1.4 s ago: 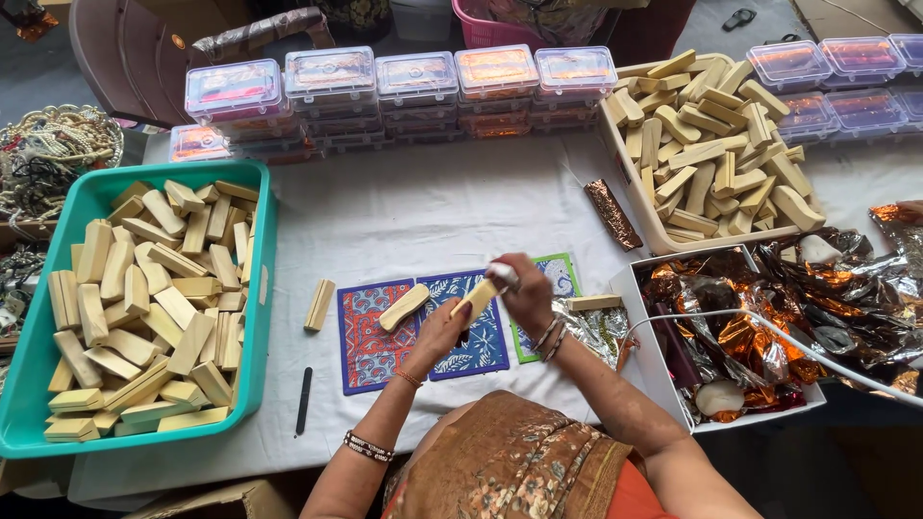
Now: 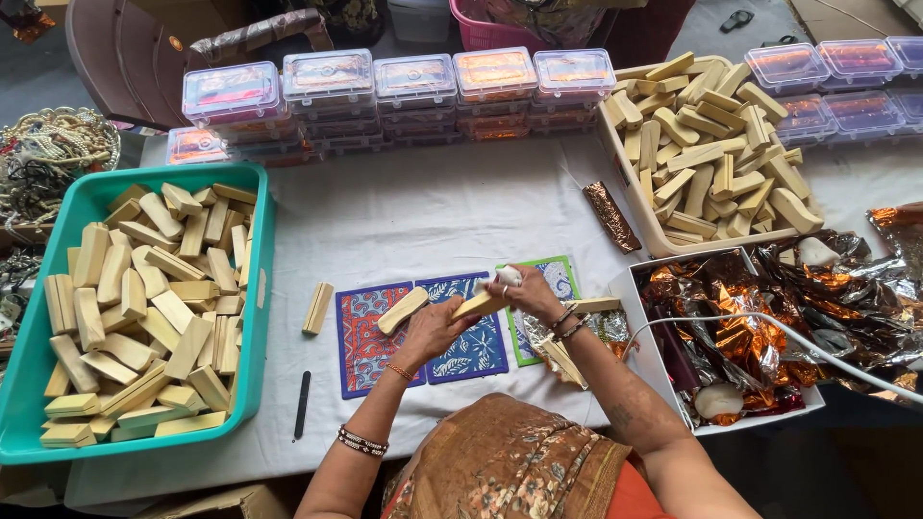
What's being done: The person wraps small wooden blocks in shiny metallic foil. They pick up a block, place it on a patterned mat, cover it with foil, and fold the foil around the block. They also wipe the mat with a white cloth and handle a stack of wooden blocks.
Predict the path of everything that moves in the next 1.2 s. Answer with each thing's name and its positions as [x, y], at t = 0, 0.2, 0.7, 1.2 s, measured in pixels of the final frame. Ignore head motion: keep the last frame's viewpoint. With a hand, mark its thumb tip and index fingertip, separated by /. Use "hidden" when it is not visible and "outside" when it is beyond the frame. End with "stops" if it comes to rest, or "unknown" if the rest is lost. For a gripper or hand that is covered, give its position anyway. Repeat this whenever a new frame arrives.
small white glue bottle: [506, 278] [493, 287] [511, 274] [490, 300]
left hand: [480, 321]/[461, 318] [473, 304]/[468, 317] [468, 303]/[473, 311] [478, 322]/[467, 294]
right hand: [487, 290]/[492, 287] [475, 285]/[486, 272] [509, 264]/[503, 270] [478, 308]/[477, 304]

